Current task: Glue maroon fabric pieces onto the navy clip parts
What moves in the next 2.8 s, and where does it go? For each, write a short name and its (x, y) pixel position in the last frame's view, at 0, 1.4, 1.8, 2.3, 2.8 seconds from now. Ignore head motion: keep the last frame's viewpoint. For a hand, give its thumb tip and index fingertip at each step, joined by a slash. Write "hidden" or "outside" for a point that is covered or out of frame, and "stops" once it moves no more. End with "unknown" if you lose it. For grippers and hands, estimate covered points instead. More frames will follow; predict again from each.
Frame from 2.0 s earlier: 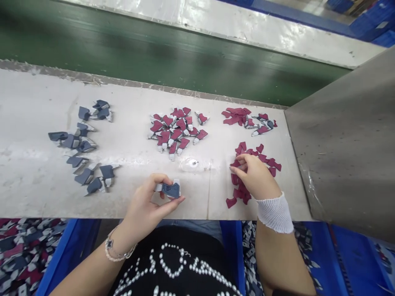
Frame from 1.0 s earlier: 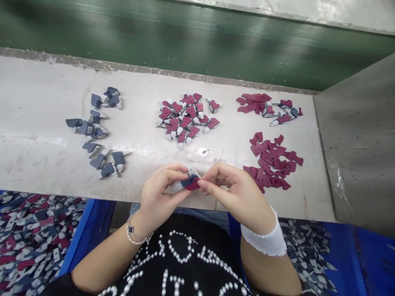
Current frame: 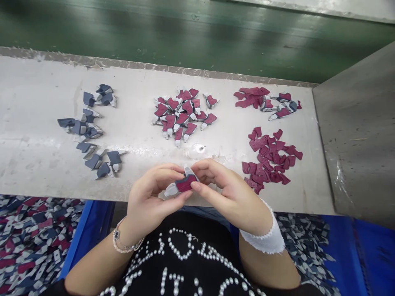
navy and grey clip part: (183, 183) (188, 194) (189, 195) (193, 196) (183, 197)
maroon fabric piece: (185, 185) hidden hidden hidden (180, 193)
left hand: (187, 192)/(183, 179) (189, 197)/(188, 193) (191, 195)/(189, 195) (195, 205)/(197, 197) (180, 202)/(191, 205)
right hand: (192, 183)/(188, 175) (201, 196)/(179, 187) (193, 196)/(184, 195) (198, 199)/(189, 197) (188, 193)/(177, 185)

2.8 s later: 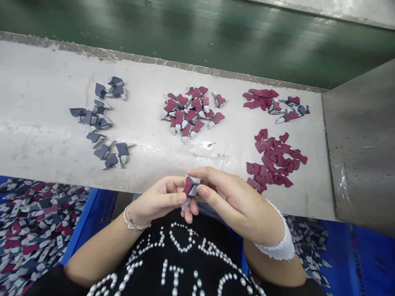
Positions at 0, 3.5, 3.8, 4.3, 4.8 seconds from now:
clear plastic glue bottle: (204, 148) (238, 168) (241, 156) (245, 162) (242, 177)
navy and grey clip part: (118, 91) (168, 170) (177, 158) (190, 160) (194, 171)
left hand: (187, 195)/(197, 198) (177, 175)/(178, 158) (181, 164)/(179, 150) (200, 170)/(192, 155) (204, 182)/(197, 166)
right hand: (196, 185)/(185, 178) (256, 198)/(231, 162) (250, 155)/(235, 152) (229, 173)/(226, 152) (211, 176)/(221, 168)

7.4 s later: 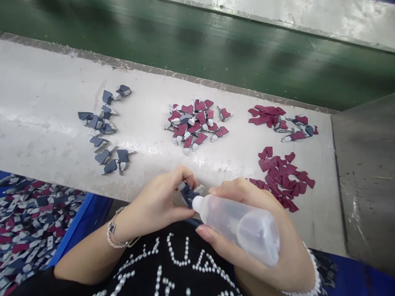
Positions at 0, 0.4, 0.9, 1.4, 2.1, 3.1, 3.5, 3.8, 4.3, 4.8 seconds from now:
clear plastic glue bottle: (239, 226) (256, 233) (255, 235) (230, 168) (212, 165) stops
navy and grey clip part: (189, 194) (188, 193) (187, 193) (176, 185) (178, 183) (183, 191) (185, 187) (185, 189) (187, 194) (184, 200)
maroon fabric piece: hidden hidden hidden hidden (242, 191) (220, 207) (197, 210) (193, 205) (189, 200) (187, 201)
left hand: (192, 204)/(192, 187) (197, 201)/(191, 186) (198, 202)/(189, 185) (189, 198)/(176, 178) (186, 190)/(180, 179) (189, 198)/(181, 188) (190, 194)/(183, 187) (188, 195)/(182, 189) (189, 202)/(186, 197) (189, 208)/(185, 201)
right hand: (198, 225)/(218, 214) (211, 221)/(231, 218) (209, 222)/(227, 211) (222, 178)/(222, 151) (244, 192)/(242, 185) (225, 206)/(214, 207) (200, 215)/(194, 201) (195, 207)/(190, 204) (195, 196)/(200, 201) (191, 199)/(203, 201)

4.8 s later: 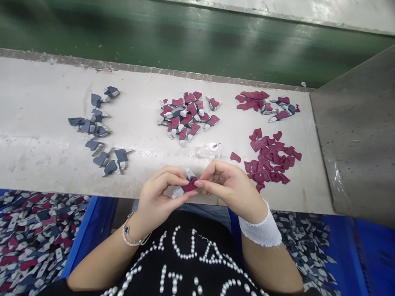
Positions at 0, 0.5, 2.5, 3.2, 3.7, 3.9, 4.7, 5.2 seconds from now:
clear plastic glue bottle: (209, 150) (209, 150) (209, 150) (209, 150) (209, 150) (209, 150) (222, 159) (230, 166)
navy and grey clip part: (186, 185) (187, 193) (201, 194) (207, 214) (195, 174) (185, 126) hidden hidden
maroon fabric piece: (189, 186) (190, 196) hidden (213, 220) (196, 144) (191, 124) hidden hidden
navy and grey clip part: (121, 156) (121, 156) (121, 156) (121, 156) (121, 156) (121, 156) (152, 153) (166, 151)
left hand: (192, 193)/(187, 186) (193, 205)/(187, 194) (186, 202)/(187, 200) (216, 238)/(217, 212) (196, 176)/(199, 168) (189, 124)/(185, 124) (150, 156)/(155, 144) (159, 158)/(158, 157)
right hand: (192, 182)/(204, 184) (193, 186)/(193, 192) (209, 201)/(208, 195) (220, 221)/(218, 215) (212, 185)/(209, 174) (216, 165)/(217, 153) (225, 154)/(217, 143) (232, 182)/(216, 159)

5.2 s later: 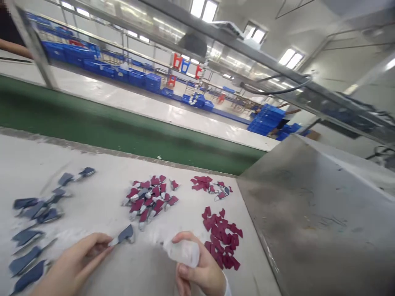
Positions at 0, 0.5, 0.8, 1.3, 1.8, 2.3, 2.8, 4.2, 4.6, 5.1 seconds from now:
clear plastic glue bottle: (183, 252) (183, 257) (191, 262) (186, 275) (175, 294) (173, 295) outside outside outside outside
navy and grey clip part: (125, 235) (132, 234) (136, 233) (139, 279) (135, 287) (136, 286) (137, 285) (136, 288) stops
right hand: (181, 273)/(172, 244) (189, 264)/(173, 247) (183, 285)/(182, 257) (164, 295)/(171, 262) outside/(159, 284) outside/(155, 285) outside/(155, 292) outside outside outside/(168, 293)

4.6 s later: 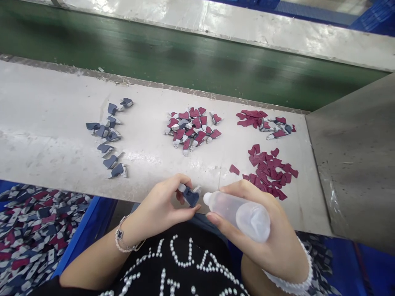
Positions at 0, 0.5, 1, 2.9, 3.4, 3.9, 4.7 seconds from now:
clear plastic glue bottle: (239, 214) (240, 212) (239, 213) (206, 158) stops
navy and grey clip part: (191, 196) (190, 195) (191, 196) hidden (195, 179) (197, 184) (195, 188)
maroon fabric piece: (235, 169) (235, 169) (235, 169) hidden (201, 184) (200, 184) (198, 189)
right hand: (211, 212)/(223, 210) (210, 212)/(223, 205) (210, 213)/(224, 205) (229, 171)/(226, 169) (204, 187)/(208, 182) (204, 187)/(212, 185) (203, 183)/(201, 187)

